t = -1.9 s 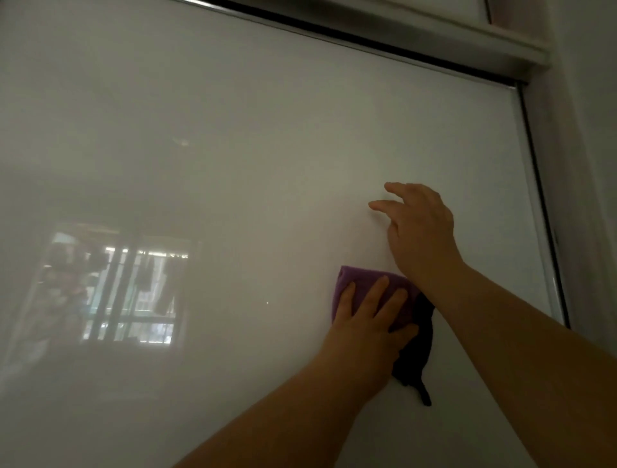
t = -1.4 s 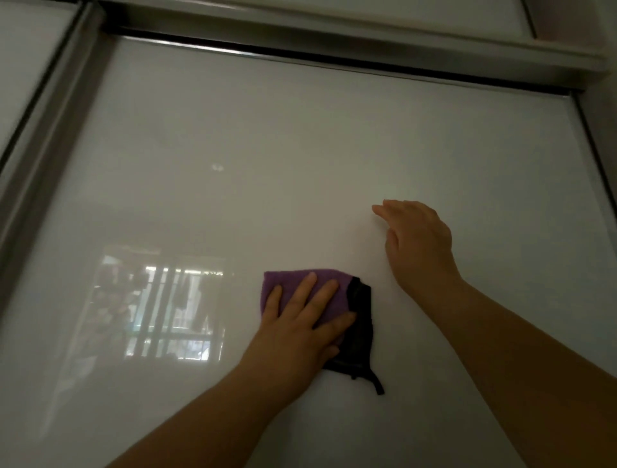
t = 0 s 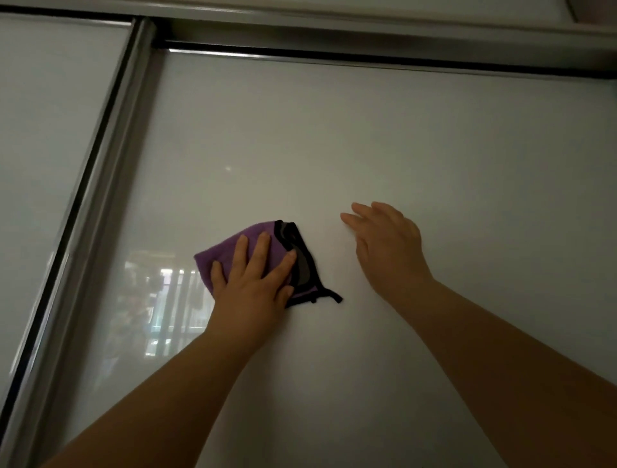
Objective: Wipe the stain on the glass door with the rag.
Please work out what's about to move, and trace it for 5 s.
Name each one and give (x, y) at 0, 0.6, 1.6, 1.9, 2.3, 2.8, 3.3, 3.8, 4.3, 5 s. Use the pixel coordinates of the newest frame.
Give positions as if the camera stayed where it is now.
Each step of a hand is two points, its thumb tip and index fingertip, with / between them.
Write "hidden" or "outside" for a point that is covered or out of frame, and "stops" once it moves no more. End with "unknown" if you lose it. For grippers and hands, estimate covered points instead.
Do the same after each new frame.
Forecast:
purple rag with black trim: (257, 267) (362, 268) (359, 265) (327, 253) (322, 260) (283, 283) (365, 254) (368, 342) (363, 261) (231, 271)
left hand: (290, 280)/(293, 246) (393, 284)/(397, 250) (385, 286)/(392, 249) (324, 250)/(322, 197) (292, 246)/(281, 188) (268, 225)/(281, 185) (260, 238)/(279, 210) (296, 243)/(313, 217) (263, 231)/(284, 198) (163, 221)/(194, 189)
right hand: (365, 235)/(348, 215) (448, 251)/(429, 225) (448, 260)/(428, 237) (358, 258)/(352, 229) (289, 260)/(314, 219) (250, 311)/(255, 261) (333, 253)/(351, 217) (349, 363)/(335, 323) (334, 262)/(340, 227) (203, 277)/(201, 241)

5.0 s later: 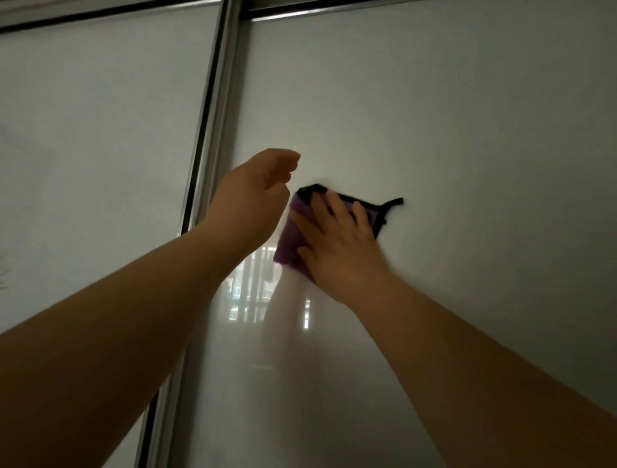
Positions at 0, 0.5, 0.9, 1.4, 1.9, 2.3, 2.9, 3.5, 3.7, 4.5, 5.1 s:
purple rag with black trim: (329, 237) (315, 241) (266, 305) (353, 276) (407, 324) (469, 282) (603, 255) outside outside outside outside
left hand: (273, 187)/(299, 152) (276, 199)/(303, 166) (262, 202)/(288, 172) (304, 218)/(334, 186) (335, 214)/(347, 185) (404, 237)/(414, 200) (476, 252)/(480, 214) (552, 267)/(563, 233) (545, 267)/(558, 235) (563, 265)/(557, 234) (574, 267)/(574, 236)
right hand: (303, 243)/(298, 209) (294, 242)/(285, 211) (241, 331)/(233, 289) (335, 285)/(319, 253) (387, 340)/(369, 303) (438, 294)/(430, 250) (564, 257)/(552, 214) outside outside outside outside

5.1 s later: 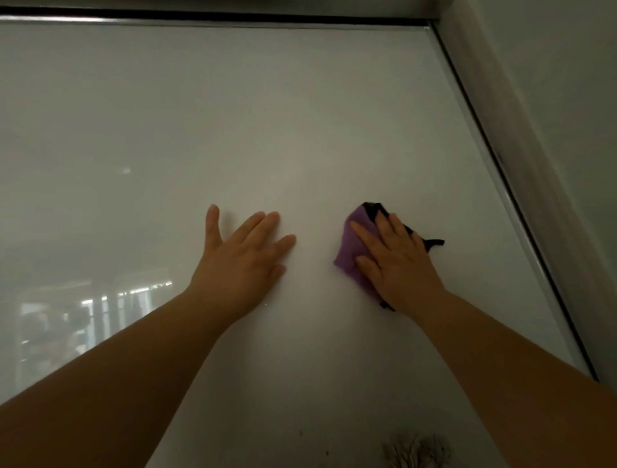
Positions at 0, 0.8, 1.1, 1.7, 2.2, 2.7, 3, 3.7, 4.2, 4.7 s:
purple rag with black trim: (380, 255) (290, 383) (312, 377) (252, 459) (347, 350) (423, 375) (431, 338) (381, 381) (326, 436) (214, 428)
left hand: (281, 265)/(286, 238) (205, 307)/(252, 274) (193, 321)/(240, 291) (211, 322)/(250, 295) (265, 334)/(297, 310) (324, 338)/(359, 316) (335, 334)/(352, 311) (318, 316)/(362, 287) (283, 346)/(333, 318) (187, 323)/(247, 285)
right hand: (360, 256)/(357, 222) (266, 393)/(265, 345) (287, 370)/(301, 326) outside/(219, 429) (326, 345)/(338, 304) (403, 365)/(411, 326) (409, 326)/(425, 292) (357, 378)/(364, 337) (299, 434)/(311, 384) (185, 441)/(189, 389)

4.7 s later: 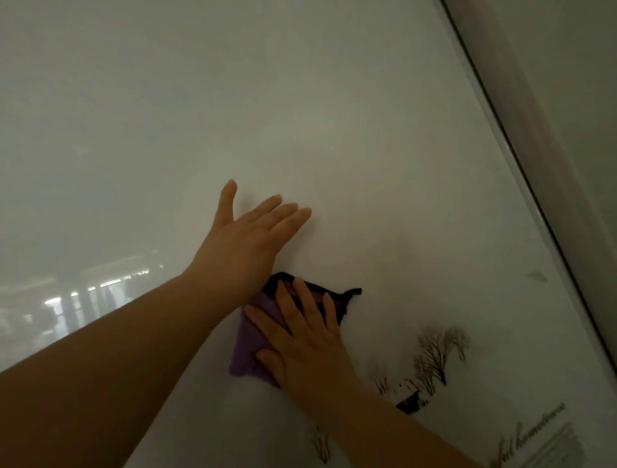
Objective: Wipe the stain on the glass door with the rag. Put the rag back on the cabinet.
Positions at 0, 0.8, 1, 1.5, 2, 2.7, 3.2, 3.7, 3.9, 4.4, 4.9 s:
purple rag with black trim: (283, 331) (241, 235) (267, 270) (237, 208) (259, 253) (214, 234) (264, 267) (415, 231) (572, 263) outside outside
left hand: (250, 243)/(303, 204) (180, 233)/(188, 193) (194, 243)/(205, 209) (158, 233)/(172, 193) (174, 244)/(196, 202) (154, 257)/(163, 211) (211, 298)/(221, 247) (395, 242)/(382, 186) (557, 278)/(528, 218) outside outside
right hand: (260, 344)/(255, 302) (209, 253)/(204, 210) (248, 292)/(234, 252) (207, 217)/(209, 176) (248, 271)/(228, 229) (190, 251)/(179, 205) (264, 284)/(251, 260) (413, 227)/(409, 207) (568, 255)/(552, 237) outside outside

